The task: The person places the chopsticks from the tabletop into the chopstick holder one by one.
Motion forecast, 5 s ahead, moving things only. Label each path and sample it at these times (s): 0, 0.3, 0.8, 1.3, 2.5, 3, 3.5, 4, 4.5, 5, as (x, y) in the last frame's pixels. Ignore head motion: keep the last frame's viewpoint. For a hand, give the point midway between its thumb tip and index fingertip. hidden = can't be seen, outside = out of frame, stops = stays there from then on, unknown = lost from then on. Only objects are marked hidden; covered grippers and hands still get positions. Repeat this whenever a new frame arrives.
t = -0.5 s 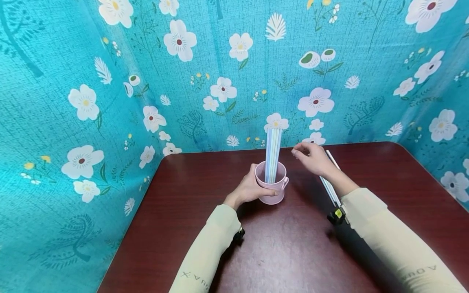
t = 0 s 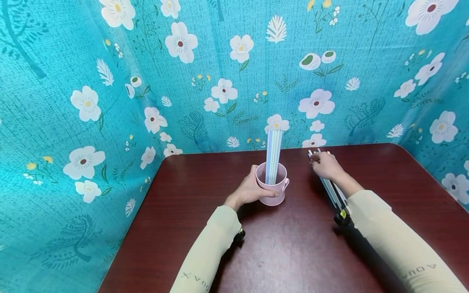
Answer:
blue straw-like chopstick: hidden hidden hidden (323, 181) (317, 183) (313, 189) (312, 192) (312, 186) (306, 162) (312, 130)
right hand: (315, 159) (318, 162) (320, 167) (321, 172) (318, 174) (313, 179) (310, 182) (311, 177) (310, 151) (317, 124)

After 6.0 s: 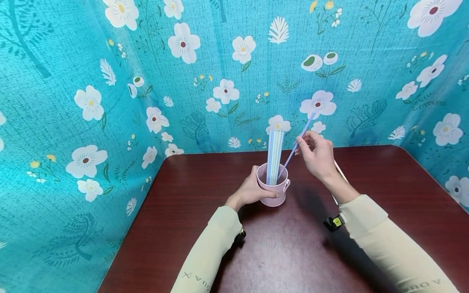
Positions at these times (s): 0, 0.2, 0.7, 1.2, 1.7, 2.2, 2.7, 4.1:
blue straw-like chopstick: (296, 146) (292, 150) (285, 156) (283, 160) (281, 160) (280, 159) (280, 160) hidden
right hand: (302, 139) (297, 143) (290, 150) (287, 155) (284, 157) (284, 158) (307, 153) (323, 172)

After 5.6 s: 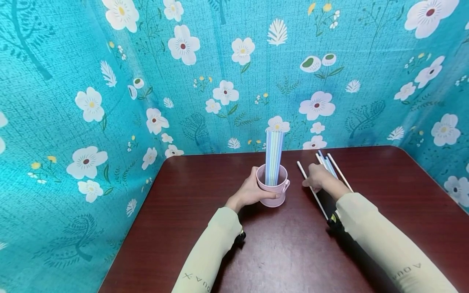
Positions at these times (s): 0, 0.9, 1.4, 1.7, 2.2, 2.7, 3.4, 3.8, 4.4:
white straw-like chopstick: (312, 190) (308, 170) (308, 146) (310, 134) (308, 131) (299, 141) (288, 153) (285, 156) (283, 159)
right hand: (312, 183) (310, 162) (312, 141) (315, 131) (312, 130) (303, 139) (291, 152) (288, 155) (286, 159)

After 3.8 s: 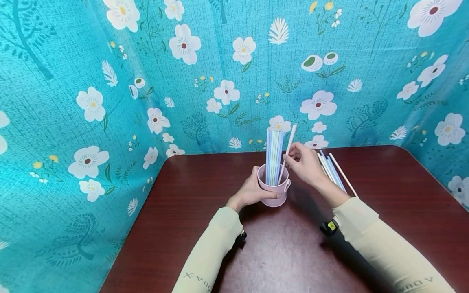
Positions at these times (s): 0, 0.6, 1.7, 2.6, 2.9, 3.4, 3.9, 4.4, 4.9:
pale green straw-like chopstick: (336, 193) (336, 193) (336, 193) (336, 193) (336, 193) (331, 195) (327, 197) (322, 196) (315, 185)
right hand: (290, 154) (287, 159) (286, 162) (319, 162) (325, 168) (325, 176) (325, 185) (316, 185) (309, 169)

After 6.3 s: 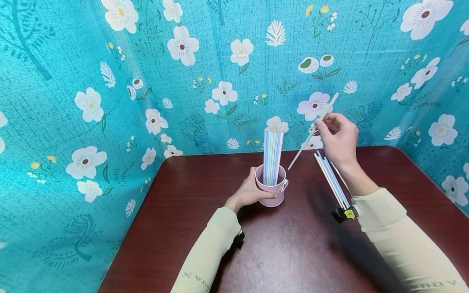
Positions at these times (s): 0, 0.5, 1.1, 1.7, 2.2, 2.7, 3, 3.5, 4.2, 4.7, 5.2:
pale green straw-like chopstick: (314, 131) (304, 136) (295, 145) (284, 152) (282, 157) (279, 159) (279, 159) (279, 159) hidden hidden hidden
right hand: (323, 120) (312, 126) (304, 133) (289, 144) (286, 150) (282, 154) (282, 155) (302, 152) (326, 167) (326, 171) (322, 174)

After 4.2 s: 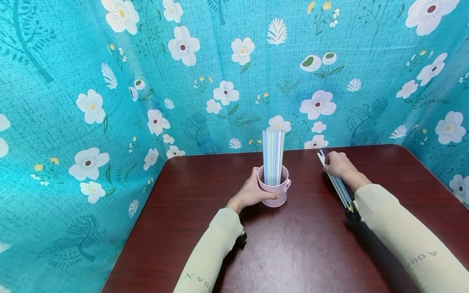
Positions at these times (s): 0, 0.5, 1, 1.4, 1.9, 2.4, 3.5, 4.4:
cream straw-like chopstick: (333, 181) (331, 182) (325, 182) (322, 189) (319, 189) (314, 176) (309, 138) (301, 135)
right hand: (330, 167) (329, 170) (325, 174) (321, 180) (317, 179) (314, 165) (314, 130) (305, 128)

